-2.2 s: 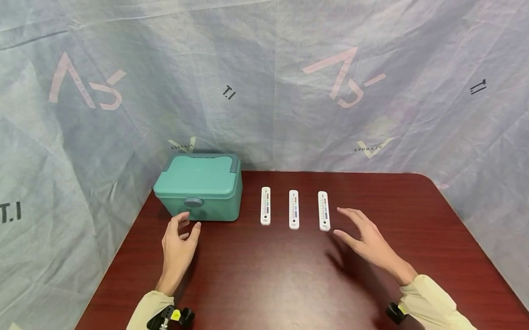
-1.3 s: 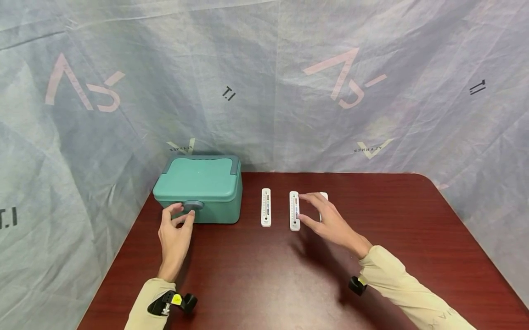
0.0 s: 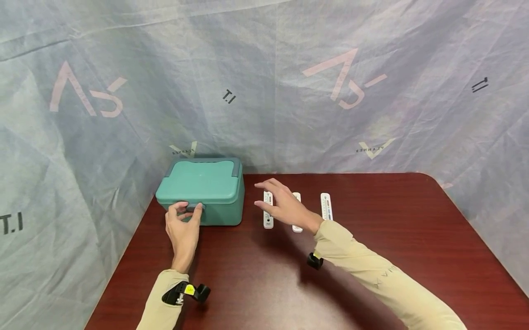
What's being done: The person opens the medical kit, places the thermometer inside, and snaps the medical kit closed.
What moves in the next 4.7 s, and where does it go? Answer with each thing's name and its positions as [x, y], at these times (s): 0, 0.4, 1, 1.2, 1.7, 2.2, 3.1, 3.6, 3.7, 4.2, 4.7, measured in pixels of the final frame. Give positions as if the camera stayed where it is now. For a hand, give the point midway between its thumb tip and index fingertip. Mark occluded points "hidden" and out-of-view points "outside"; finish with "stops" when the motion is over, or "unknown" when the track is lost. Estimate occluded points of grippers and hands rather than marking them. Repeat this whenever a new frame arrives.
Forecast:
right hand: [256, 194] [239, 191] [226, 195] stops

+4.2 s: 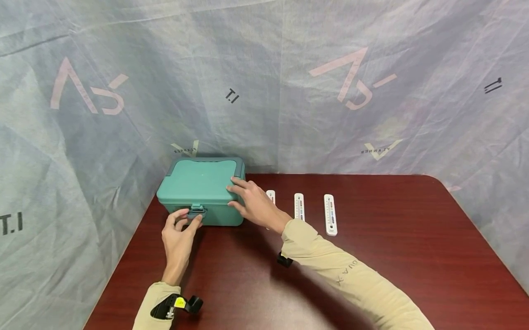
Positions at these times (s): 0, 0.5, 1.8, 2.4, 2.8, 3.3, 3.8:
left hand: [194, 213] [195, 216] [178, 210] [169, 200] stops

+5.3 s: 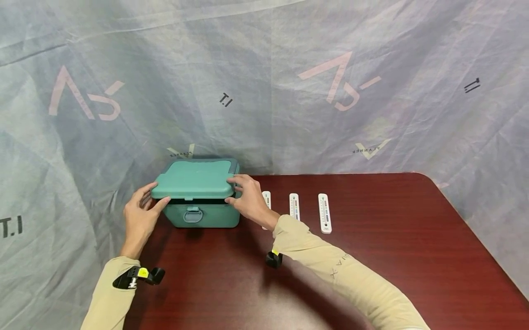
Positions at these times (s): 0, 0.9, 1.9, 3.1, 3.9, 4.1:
left hand: [162, 190] [159, 183] [157, 177] [154, 165] [155, 158] [155, 157]
right hand: [226, 190] [226, 183] [225, 177] [224, 166] [225, 158] [225, 157]

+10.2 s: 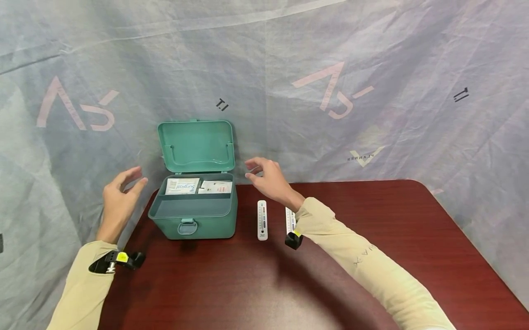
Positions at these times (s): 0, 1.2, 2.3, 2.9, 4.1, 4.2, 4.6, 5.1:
left hand: [143, 172] [145, 195] [156, 204] stops
right hand: [246, 169] [252, 198] [260, 215] [262, 220] [261, 232] [261, 232] [262, 233] [266, 235]

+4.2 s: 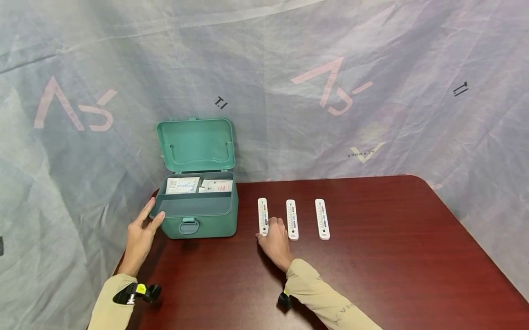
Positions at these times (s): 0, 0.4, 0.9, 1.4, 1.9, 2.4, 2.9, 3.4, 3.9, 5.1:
white thermometer: [263, 217] [261, 215] [261, 213] [261, 212] [261, 207] [259, 203] [259, 198] [256, 194] [254, 190] [242, 188]
right hand: [263, 230] [263, 231] [267, 233] [268, 229] [271, 222] [270, 216] [270, 210] [268, 207] [266, 204] [256, 200]

